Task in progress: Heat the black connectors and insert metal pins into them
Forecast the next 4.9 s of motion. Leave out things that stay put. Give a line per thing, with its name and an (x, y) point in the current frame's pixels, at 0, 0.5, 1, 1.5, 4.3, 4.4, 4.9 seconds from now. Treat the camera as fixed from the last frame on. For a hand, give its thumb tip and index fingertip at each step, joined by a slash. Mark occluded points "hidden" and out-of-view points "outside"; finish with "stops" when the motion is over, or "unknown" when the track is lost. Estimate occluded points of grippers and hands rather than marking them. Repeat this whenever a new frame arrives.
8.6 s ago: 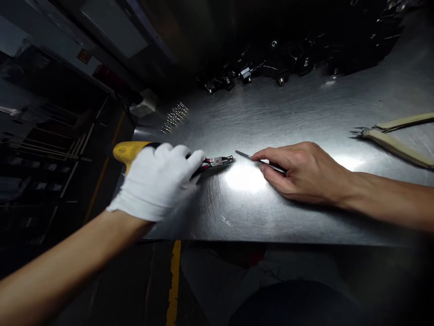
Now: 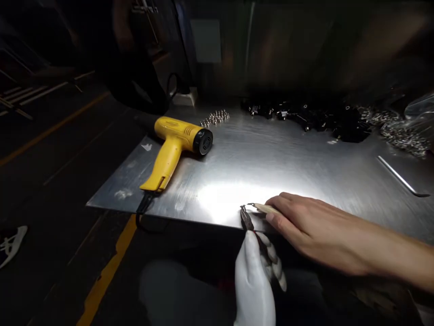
cream-handled cutters: (267, 209) (262, 208) (262, 206) (262, 206) hidden (257, 206) (264, 200)
left hand: (248, 232)/(268, 237) (249, 232)/(272, 239) (248, 228)/(274, 247) (253, 227)/(274, 245) (248, 225)/(269, 246) (248, 226)/(268, 247) (244, 231)/(264, 246)
right hand: (271, 216)/(280, 229) (266, 212)/(279, 230) (261, 213)/(276, 225) (271, 221)/(282, 227) unknown

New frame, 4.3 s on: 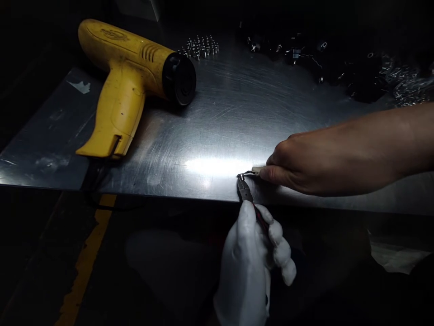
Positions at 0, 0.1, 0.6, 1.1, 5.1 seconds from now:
red-handled pliers: (248, 199) (248, 199) (245, 200) (245, 201) (242, 39)
cream-handled cutters: hidden (261, 176) (268, 168) (262, 172) hidden
left hand: (248, 199)/(271, 219) (248, 199)/(270, 220) (242, 205)/(267, 221) (239, 205)/(262, 219) (244, 46)/(226, 29)

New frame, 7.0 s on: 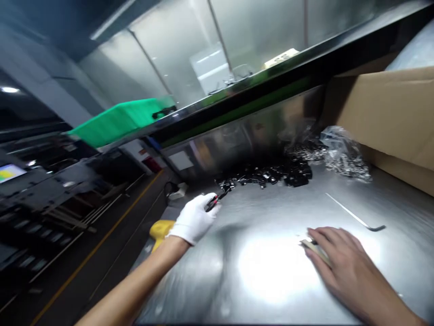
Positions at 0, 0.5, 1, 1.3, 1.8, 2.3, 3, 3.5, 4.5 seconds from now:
red-handled pliers: (215, 201) (167, 255) outside outside (155, 279) (157, 282) (164, 279) (170, 281) (170, 284)
yellow heat gun: (161, 232) (161, 232) (181, 237) (192, 240) (227, 228) (234, 226) (231, 228) stops
black connector: (229, 189) (174, 238) (93, 310) (96, 316) (157, 259) (161, 261) (159, 258) (163, 261) (164, 264)
right hand: (310, 254)/(308, 233) (173, 275)/(181, 274) unknown

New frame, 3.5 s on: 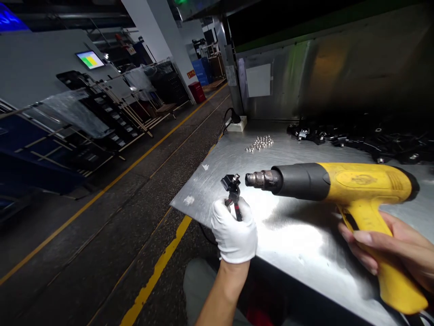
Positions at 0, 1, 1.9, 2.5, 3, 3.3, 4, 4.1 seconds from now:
black connector: (230, 182) (230, 185) (230, 189) stops
right hand: (357, 236)/(346, 234) (356, 237)/(346, 235) (355, 233)/(346, 239) (356, 233)/(349, 241) (356, 232)/(349, 242) stops

